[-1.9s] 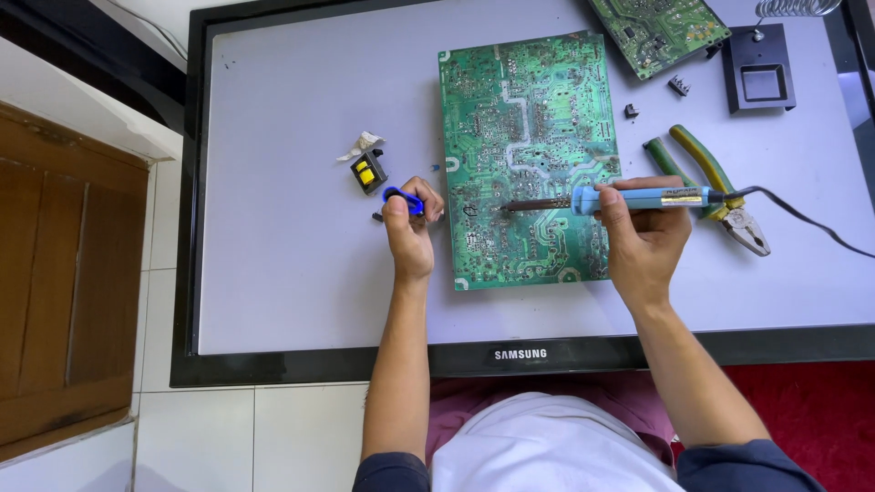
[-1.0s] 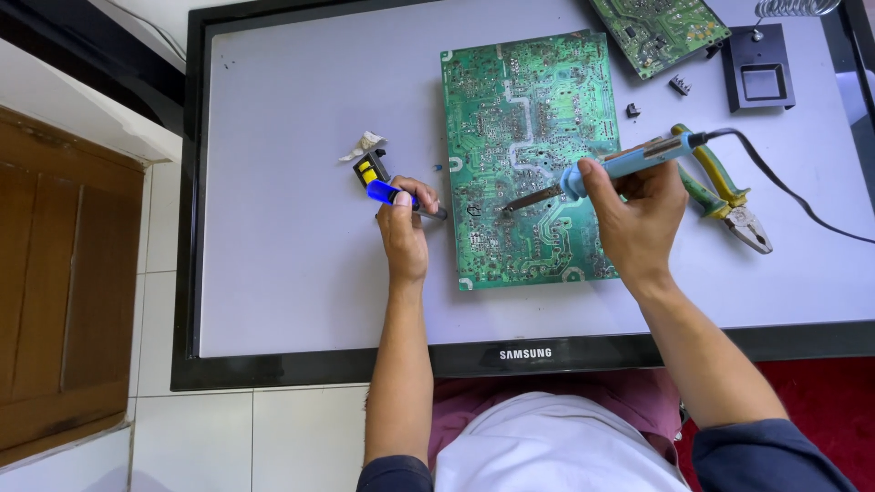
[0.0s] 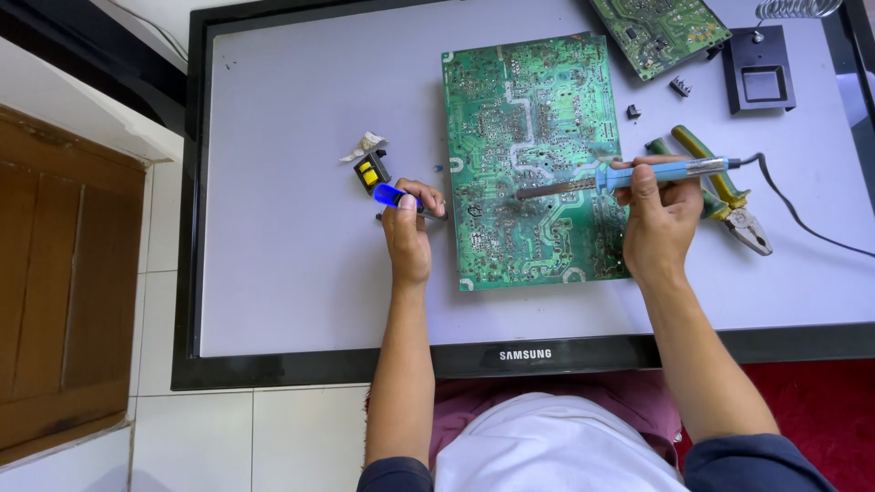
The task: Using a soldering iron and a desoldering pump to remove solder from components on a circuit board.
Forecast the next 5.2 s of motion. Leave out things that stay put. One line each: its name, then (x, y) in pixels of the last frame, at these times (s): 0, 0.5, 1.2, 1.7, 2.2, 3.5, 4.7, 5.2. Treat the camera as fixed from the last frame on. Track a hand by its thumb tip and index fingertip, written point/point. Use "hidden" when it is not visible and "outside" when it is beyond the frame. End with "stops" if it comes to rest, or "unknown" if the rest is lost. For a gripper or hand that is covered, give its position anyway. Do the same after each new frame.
light blue soldering iron: (622, 178) (611, 172) (607, 166) (606, 162) (607, 167) (550, 165) (633, 203) (645, 198)
blue desoldering pump: (412, 204) (412, 203) (413, 205) (413, 205) (410, 205) (386, 196) (461, 183) (491, 184)
left hand: (409, 195)/(432, 209) (409, 195)/(430, 209) (409, 196)/(429, 210) (409, 196)/(430, 210) (407, 195)/(431, 206) (370, 187)/(398, 192) (455, 171)/(477, 183) (522, 185)/(517, 184)
right hand: (642, 162)/(641, 163) (627, 154)/(629, 155) (609, 148)/(622, 149) (606, 145)/(620, 143) (614, 151)/(623, 156) (533, 160)/(566, 170) (640, 204)/(642, 190) (653, 198)/(656, 186)

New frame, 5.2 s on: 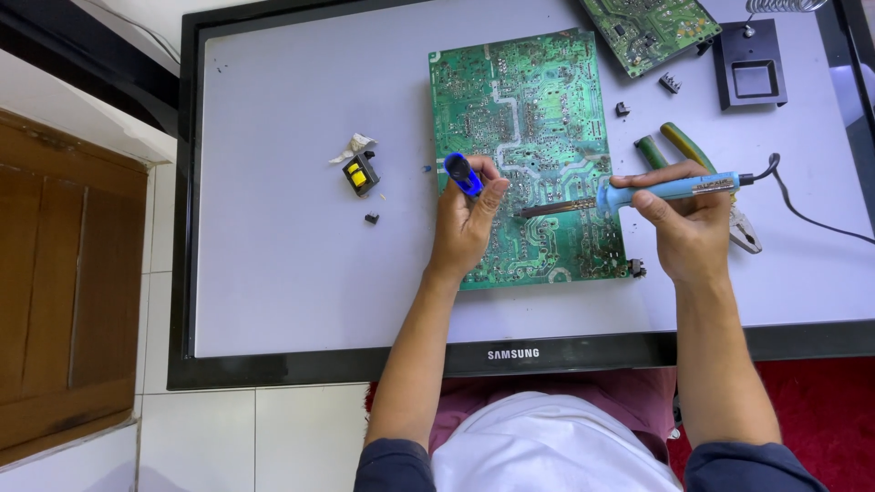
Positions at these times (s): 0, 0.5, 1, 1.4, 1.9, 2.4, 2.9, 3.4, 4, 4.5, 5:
light blue soldering iron: (628, 195) (610, 192) (597, 191) (554, 186) (497, 149) (557, 117) (544, 111) (522, 112) (506, 108) (504, 110) (495, 133)
blue desoldering pump: (472, 183) (377, 193) (398, 192) (401, 176) (394, 185) (392, 185) (389, 185) stops
left hand: (503, 184)/(499, 183) (352, 199)/(393, 185) (369, 178)/(415, 201) (401, 165)/(422, 168) (386, 173)/(412, 180) (383, 176)/(408, 182) (382, 176)/(406, 182) (382, 176)/(408, 183) (383, 176)/(408, 184) (382, 176)/(407, 184) (375, 176)/(399, 180)
right hand: (636, 195)/(639, 183) (614, 181)/(619, 177) (589, 186)/(604, 181) (537, 180)/(557, 174) (484, 153)/(500, 151) (554, 93)/(560, 97) (540, 82)/(543, 92) (510, 86)/(519, 92) (490, 94)/(507, 100) (489, 98)/(511, 104) (480, 138)/(496, 146)

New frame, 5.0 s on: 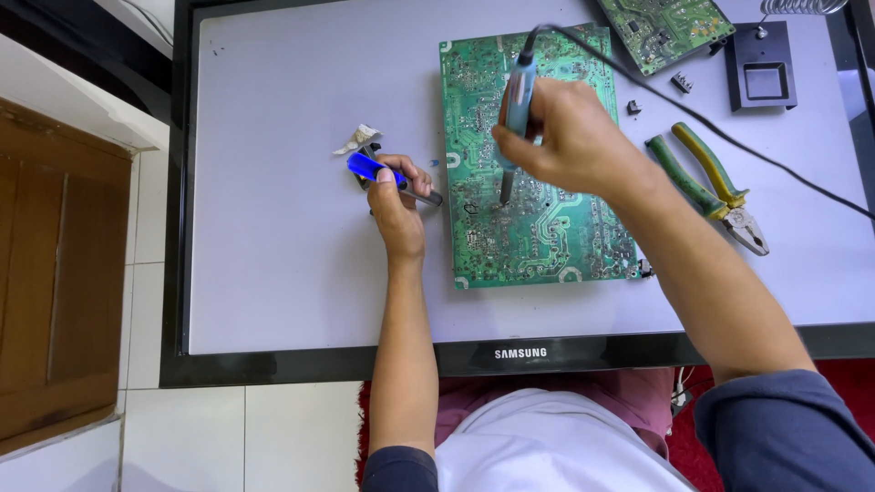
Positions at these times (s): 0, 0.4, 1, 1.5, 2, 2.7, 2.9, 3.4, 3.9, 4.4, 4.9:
light blue soldering iron: (514, 130) (545, 116) (611, 166) (628, 206) (639, 196) (623, 184) (622, 183) (561, 153) (544, 133) (634, 171) (612, 167)
blue desoldering pump: (395, 180) (375, 185) (444, 184) (458, 182) (484, 179) (381, 188) (398, 188) (420, 177) (402, 180) (412, 176) (409, 179)
left hand: (387, 170)/(410, 176) (350, 179)/(383, 180) (429, 172)/(460, 182) (450, 170)/(480, 180) (518, 179)/(512, 174) (338, 196)/(393, 179) (353, 188)/(414, 191) (417, 164)/(439, 190) (398, 168)/(419, 180) (408, 167)/(433, 181) (403, 167)/(429, 180)
right hand: (498, 134)/(515, 143) (529, 108)/(545, 117) (622, 150)/(624, 162) (638, 188)/(642, 198) (650, 173)/(645, 186) (644, 160)/(636, 172) (637, 160)/(632, 174) (548, 137)/(566, 157) (524, 122)/(554, 140) (652, 147)/(642, 161) (615, 145)/(615, 157)

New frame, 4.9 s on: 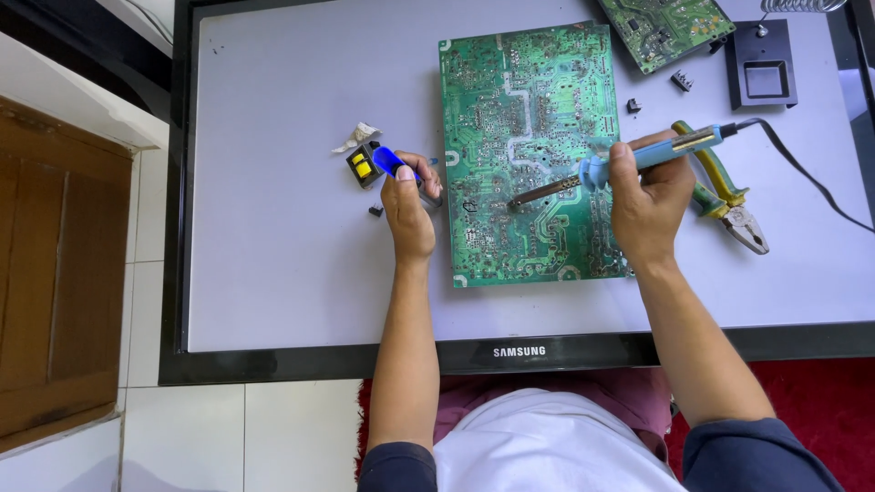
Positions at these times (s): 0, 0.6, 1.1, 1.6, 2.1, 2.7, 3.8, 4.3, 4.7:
light blue soldering iron: (612, 165) (485, 170) (604, 159) (639, 175) (654, 166) (626, 171) (528, 172) (616, 154) (620, 134)
blue desoldering pump: (409, 178) (378, 187) (428, 181) (477, 180) (470, 176) (404, 185) (419, 180) (408, 178) (403, 177)
left hand: (403, 166)/(429, 179) (361, 174)/(390, 180) (410, 166)/(442, 179) (472, 167)/(497, 181) (501, 170)/(497, 168) (359, 184)/(419, 187) (424, 169)/(441, 185) (400, 162)/(427, 179) (393, 162)/(421, 180)
right hand: (616, 144)/(615, 156) (473, 169)/(491, 164) (597, 142)/(601, 148) (642, 152)/(642, 163) (668, 140)/(662, 152) (640, 148)/(635, 159) (502, 171)/(529, 175) (618, 136)/(618, 151) (624, 107)/(622, 117)

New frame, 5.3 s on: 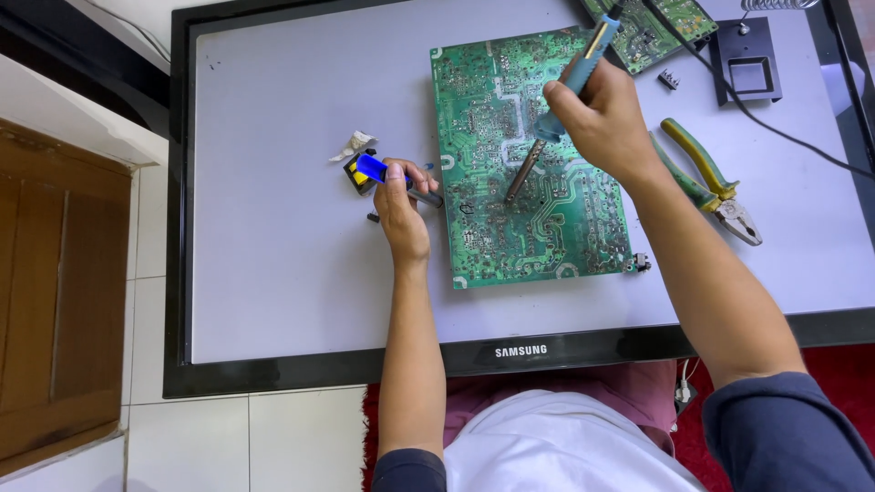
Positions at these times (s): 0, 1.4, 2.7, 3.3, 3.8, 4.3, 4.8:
light blue soldering iron: (558, 113) (515, 122) (591, 196) (602, 169) (636, 174) (660, 167) (618, 174)
blue desoldering pump: (401, 180) (396, 183) (452, 176) (445, 178) (468, 176) (495, 173) (391, 184)
left hand: (393, 169)/(418, 183) (387, 171)/(413, 185) (439, 162)/(469, 176) (430, 165)/(462, 176) (459, 161)/(488, 176) (527, 175)/(521, 176) (362, 172)/(404, 178)
right hand: (547, 83)/(561, 98) (514, 107)/(532, 126) (576, 193)/(581, 196) (609, 157)/(606, 164) (643, 152)/(635, 164) (673, 145)/(665, 160) (629, 153)/(620, 163)

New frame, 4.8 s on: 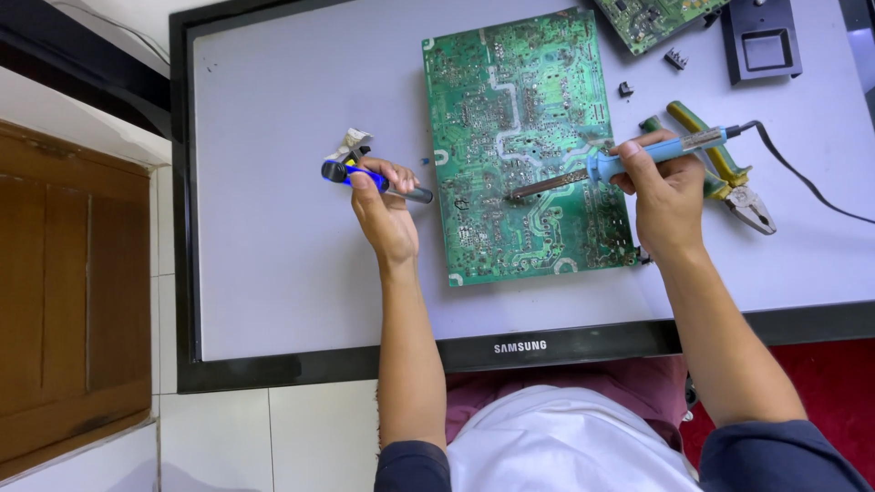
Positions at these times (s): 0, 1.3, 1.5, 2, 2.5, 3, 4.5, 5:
light blue soldering iron: (617, 164) (570, 115) (580, 117) (609, 170) (624, 203) (635, 200) (472, 157) (599, 158)
blue desoldering pump: (380, 183) (393, 173) (396, 175) (404, 190) (454, 185) (473, 175) (396, 168) (392, 175)
left hand: (348, 174)/(394, 176) (387, 164)/(410, 168) (392, 166)/(412, 169) (383, 179)/(416, 185) (448, 174)/(474, 183) (518, 181)/(496, 166) (391, 155)/(415, 164) (380, 162)/(414, 174)
right hand: (628, 141)/(620, 152) (562, 97)/(587, 122) (575, 97)/(587, 120) (596, 157)/(599, 158) (625, 197)/(621, 190) (639, 191)/(637, 189) (462, 160)/(485, 156) (595, 136)/(596, 157)

